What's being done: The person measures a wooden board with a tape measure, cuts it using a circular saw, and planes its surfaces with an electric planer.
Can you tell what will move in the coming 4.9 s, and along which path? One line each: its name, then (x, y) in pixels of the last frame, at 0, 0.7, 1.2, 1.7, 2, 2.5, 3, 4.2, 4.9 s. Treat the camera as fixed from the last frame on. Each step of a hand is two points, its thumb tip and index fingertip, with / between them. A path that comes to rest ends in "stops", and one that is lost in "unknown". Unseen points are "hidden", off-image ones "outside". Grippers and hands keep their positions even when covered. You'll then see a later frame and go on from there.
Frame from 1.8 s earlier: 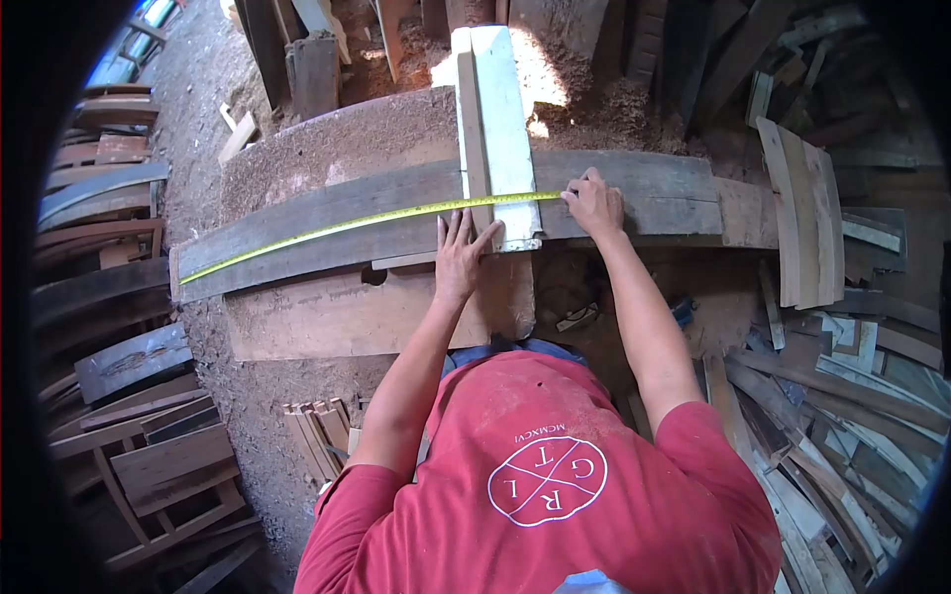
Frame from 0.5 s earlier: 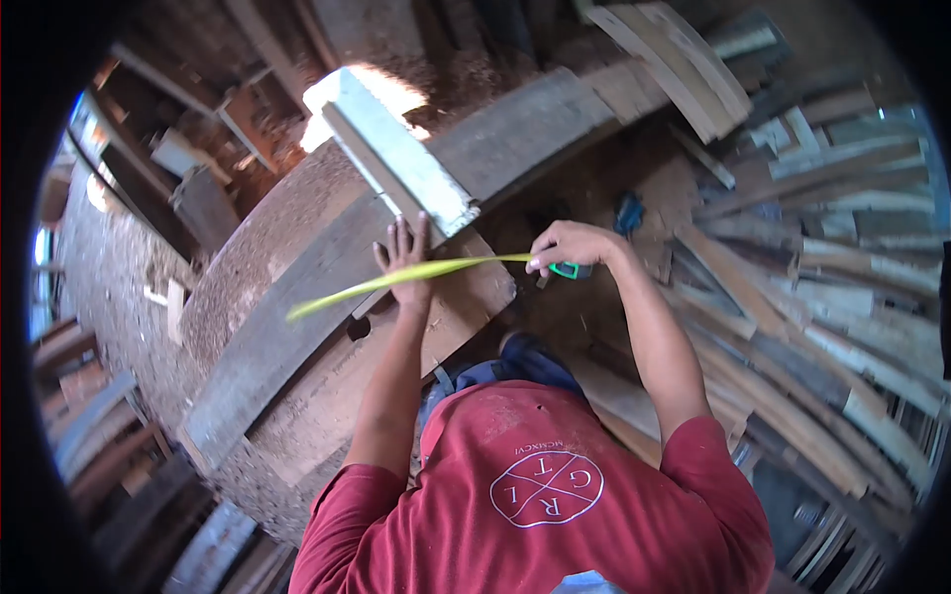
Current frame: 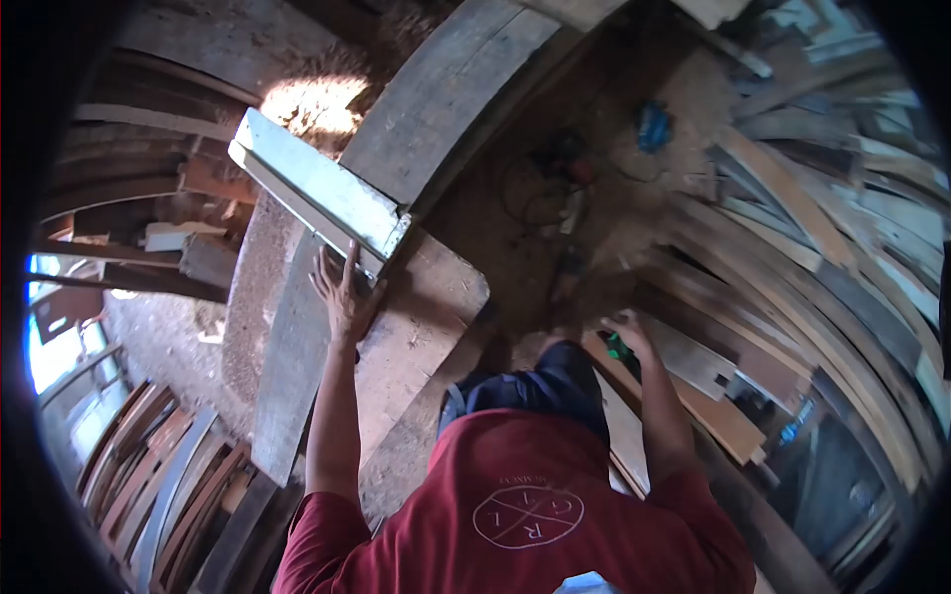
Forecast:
red circular saw: (562, 157) (554, 151) (549, 146) (567, 170) (528, 218) (313, 330) (323, 333) (310, 307) (298, 296)
left hand: (384, 283)/(353, 243) (352, 322)/(339, 328) (351, 351)/(309, 311) (384, 283)/(351, 249) (385, 282)/(336, 243) (383, 282)/(327, 248) (379, 290)/(325, 251) (372, 287)/(324, 249) (371, 284)/(325, 249)
right hand: (602, 316)/(616, 314) (558, 301)/(565, 299) (556, 206)/(562, 202) (589, 185)/(585, 176) (604, 241)/(603, 232) (416, 303)/(430, 276) (399, 304)/(414, 278) (381, 280)/(381, 259) (357, 274)/(359, 248)

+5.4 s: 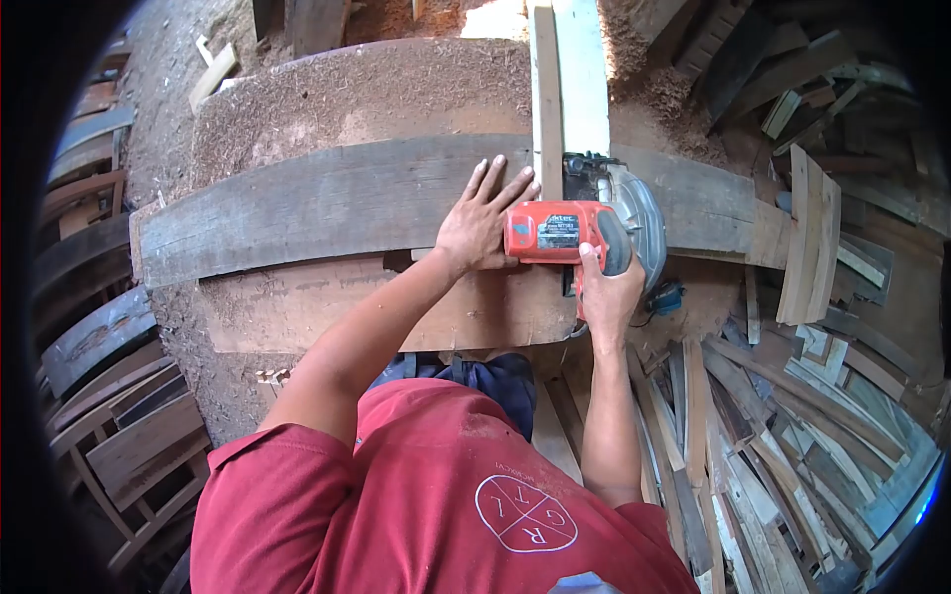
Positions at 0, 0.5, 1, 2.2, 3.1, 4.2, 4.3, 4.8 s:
red circular saw: (587, 229) (585, 201) (586, 182) (593, 158) (719, 319) hidden hidden hidden
left hand: (525, 254)/(535, 184) (518, 255)/(538, 189) (520, 258)/(528, 189) (518, 260)/(532, 188) (517, 248)/(534, 180) (455, 256)/(462, 186) (429, 261)/(438, 194) (456, 249)/(463, 208)
right hand: (586, 245)/(602, 226) (586, 217)/(600, 201) (591, 193)/(604, 179) (591, 156)/(607, 153) (719, 327)/(723, 321) (690, 283)/(692, 284) (688, 283)/(690, 283) (661, 275)/(661, 272)

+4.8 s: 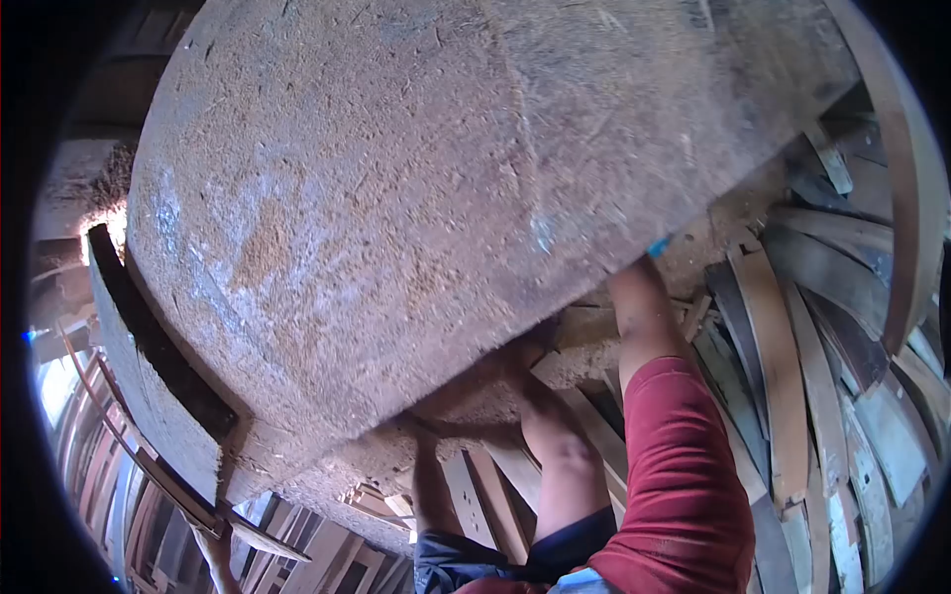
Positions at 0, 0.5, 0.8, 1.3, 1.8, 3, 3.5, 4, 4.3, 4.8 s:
short gray board offcut: (156, 379) (156, 379) (177, 413) (227, 432) (240, 586) (97, 501) hidden hidden hidden hidden
white wooden saw guide: (137, 445) (137, 445) (135, 433) (157, 482) (153, 544) (158, 567) (153, 562) hidden hidden hidden
left hand: (222, 520)/(199, 502) (229, 515)/(174, 497) (229, 514)/(178, 496) (262, 551)/(221, 539) (247, 591)/(208, 584) unknown
right hand: (588, 214)/(592, 202) (401, 504)/(398, 488) (182, 479)/(84, 423) (233, 553)/(165, 480) outside unknown

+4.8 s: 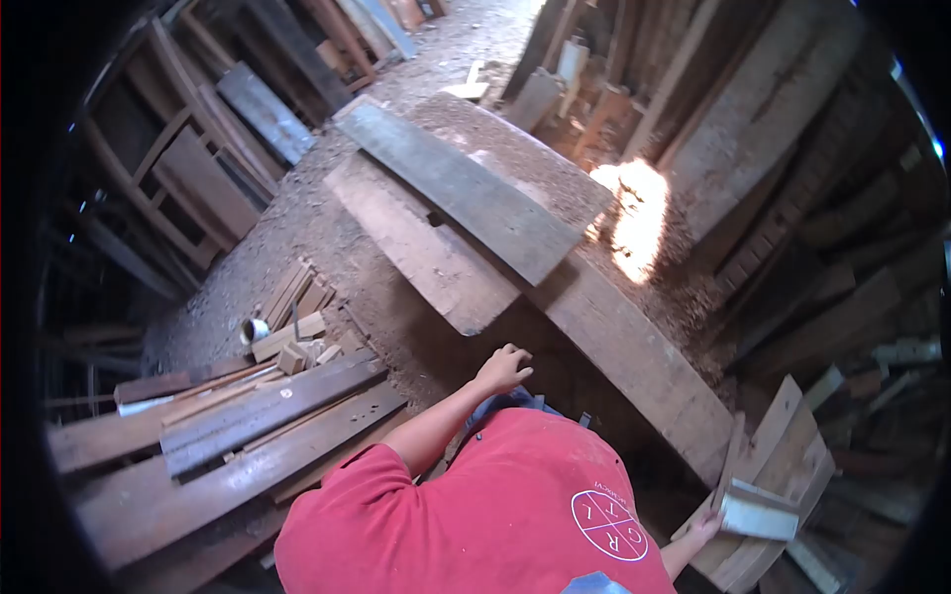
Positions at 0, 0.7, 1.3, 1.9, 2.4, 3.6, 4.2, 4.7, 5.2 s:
long gray wooden board: (458, 189) (451, 178) (455, 135) (451, 181) (462, 210) (408, 145) (405, 139) (410, 161) (442, 222)
small pale wooden block: hidden hidden (507, 228) (566, 315) (601, 307) stops
left hand: (531, 372)/(528, 359) (416, 348)/(411, 342) (497, 260)/(487, 240) (577, 307)/(581, 288) (480, 286)/(504, 286) (346, 151)/(416, 172) (348, 155)/(410, 173) (362, 191)/(423, 196) (423, 294)/(441, 304)
right hand: (725, 509)/(719, 508) (546, 257)/(555, 267) (536, 158)/(540, 173) (533, 245)/(544, 257) (564, 326)/(551, 334) (417, 256)/(418, 206) (401, 256)/(403, 195) (380, 268)/(415, 189) (478, 331)/(487, 321)

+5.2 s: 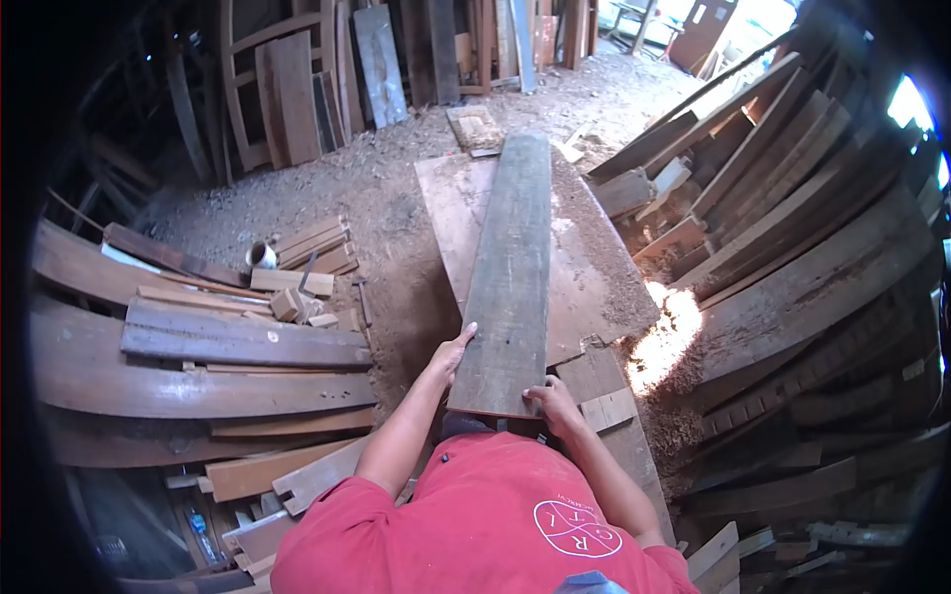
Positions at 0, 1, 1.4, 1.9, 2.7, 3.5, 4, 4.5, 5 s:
long gray wooden board: (511, 267) (477, 269) (498, 250) (512, 192) (516, 174) (468, 288) (473, 281) (536, 332) (577, 380)
small pale wooden block: (608, 411) (608, 411) (608, 411) (608, 411) hidden (621, 406) (616, 424) (698, 589) (698, 589)
left hand: (475, 326)/(482, 341) (463, 353)/(450, 375) (495, 361)/(490, 316) (552, 306)/(505, 229) (565, 269)/(504, 197) (476, 385)/(470, 369) (486, 383)/(488, 384) (574, 443)/(572, 434) (540, 444)/(534, 446)
right hand: (519, 385)/(524, 378) (499, 385)/(495, 397) (522, 342)/(486, 361) (530, 283)/(489, 284) (533, 259)/(491, 265) (569, 409)/(606, 386) (605, 433)/(640, 421) (672, 518)/(685, 515) (643, 503)/(631, 502)

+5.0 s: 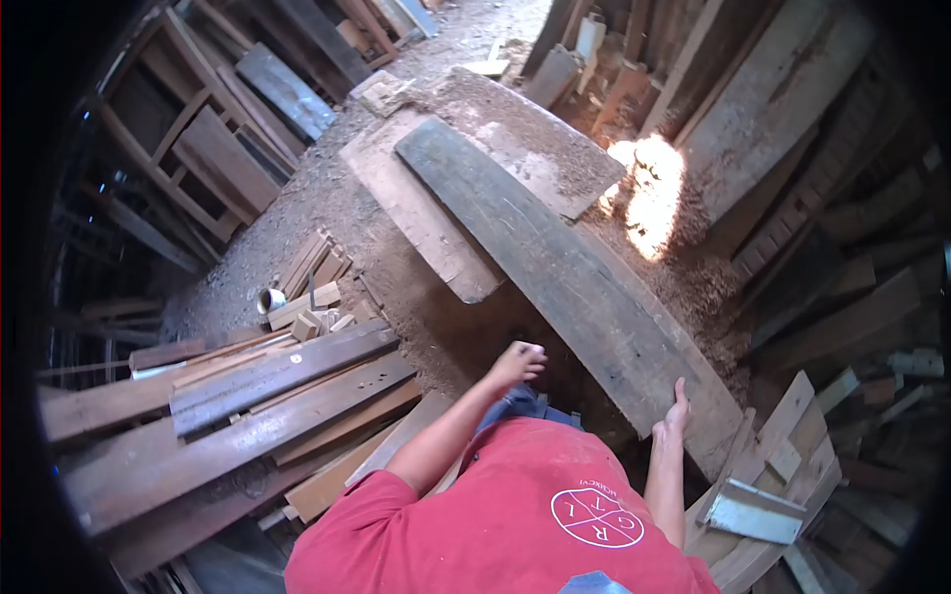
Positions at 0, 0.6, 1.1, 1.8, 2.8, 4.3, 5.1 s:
long gray wooden board: (557, 267) (544, 227) stops
small pale wooden block: (783, 460) (783, 460) (783, 460) (784, 423) hidden hidden hidden
blue electric planer: (613, 478) (613, 478) (613, 478) (613, 478) (613, 478) (568, 444) (646, 371)
left hand: (538, 347)/(538, 350) (508, 242)/(497, 220) (632, 300)/(654, 270) (650, 323)/(667, 292) (659, 293)/(663, 274) (574, 406)/(555, 390) (577, 307)/(577, 280)
right hand: (679, 376)/(672, 379) (629, 380)/(640, 378) (651, 432)/(658, 436) (768, 418)/(784, 440) (583, 476)/(582, 480) (547, 417)/(572, 425) (638, 377)/(657, 371)

